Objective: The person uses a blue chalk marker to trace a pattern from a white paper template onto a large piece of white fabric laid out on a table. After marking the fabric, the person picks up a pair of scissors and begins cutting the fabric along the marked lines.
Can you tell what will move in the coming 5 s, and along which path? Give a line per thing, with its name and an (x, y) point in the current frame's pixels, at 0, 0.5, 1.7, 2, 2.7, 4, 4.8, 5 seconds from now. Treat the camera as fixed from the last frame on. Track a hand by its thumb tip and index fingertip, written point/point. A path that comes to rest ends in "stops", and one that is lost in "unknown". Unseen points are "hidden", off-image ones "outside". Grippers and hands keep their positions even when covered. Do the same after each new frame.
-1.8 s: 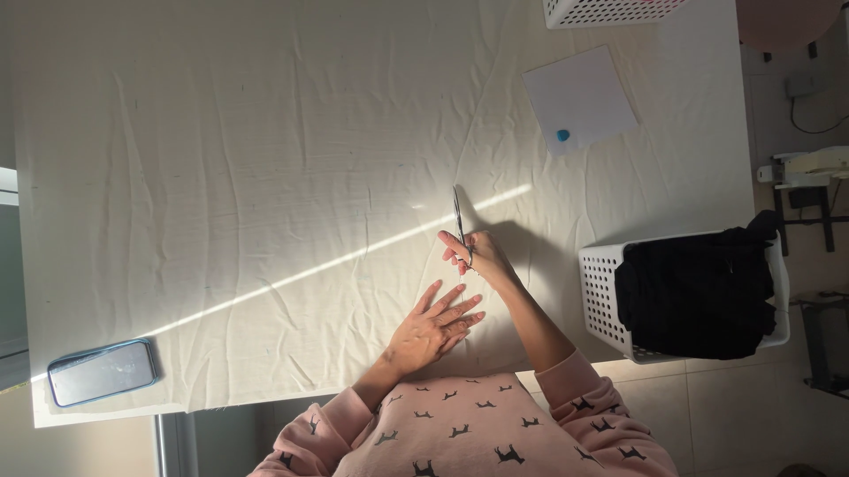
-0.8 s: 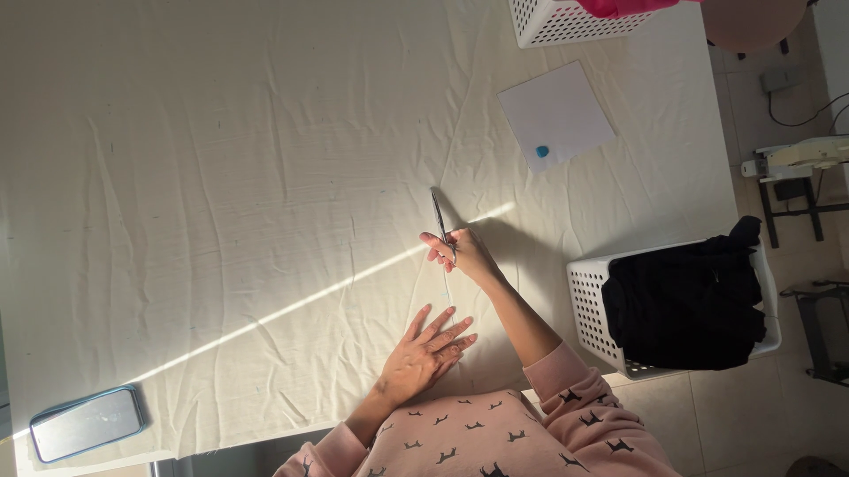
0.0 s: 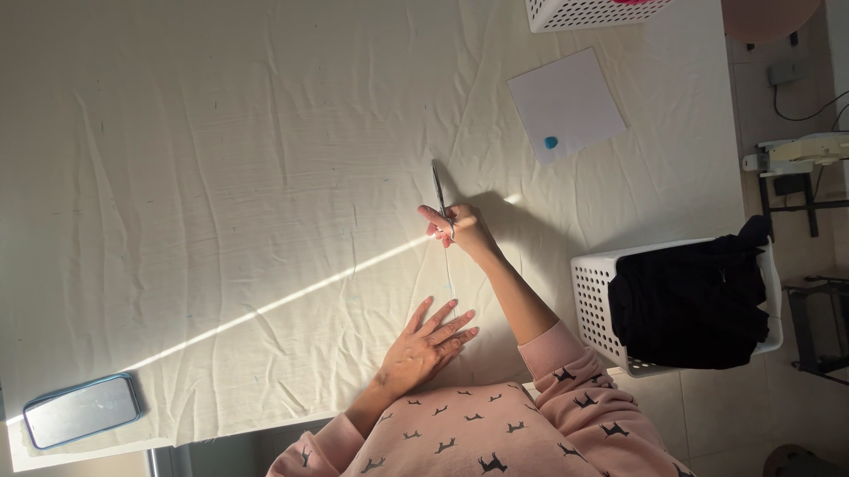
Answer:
metal scissors: (442, 205) (439, 190) (433, 161) (433, 153) (430, 137) (427, 111) (428, 103) (426, 93)
left hand: (459, 348)/(478, 332) (460, 347)/(476, 324) (461, 345)/(477, 323) (462, 347)/(476, 326) (462, 350)/(475, 327) (461, 347)/(474, 329) (451, 277)/(465, 251) (452, 276)/(466, 251)
right hand: (420, 207)/(432, 232) (419, 197)/(433, 219) (408, 161)/(424, 190) (408, 152)/(427, 182) (408, 129)/(422, 160) (401, 105)/(417, 137) (403, 97)/(418, 128) (401, 86)/(419, 121)

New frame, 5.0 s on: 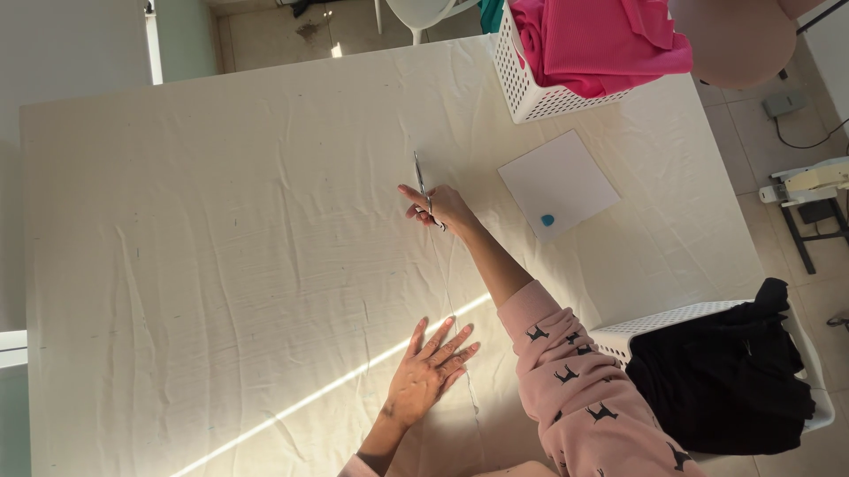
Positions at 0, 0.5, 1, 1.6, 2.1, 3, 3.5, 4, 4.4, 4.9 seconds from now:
metal scissors: (424, 192) (423, 182) (420, 176) (418, 169) (415, 159) (410, 143) (409, 136) (409, 129) stops
right hand: (400, 189)/(420, 217) (397, 181)/(417, 210) (397, 174)/(413, 200) (392, 167)/(412, 192) (390, 155)/(408, 181) (384, 135)/(400, 162) (382, 132)/(404, 157) (385, 126)/(407, 150) (382, 120)/(401, 145) (381, 118)/(404, 143)

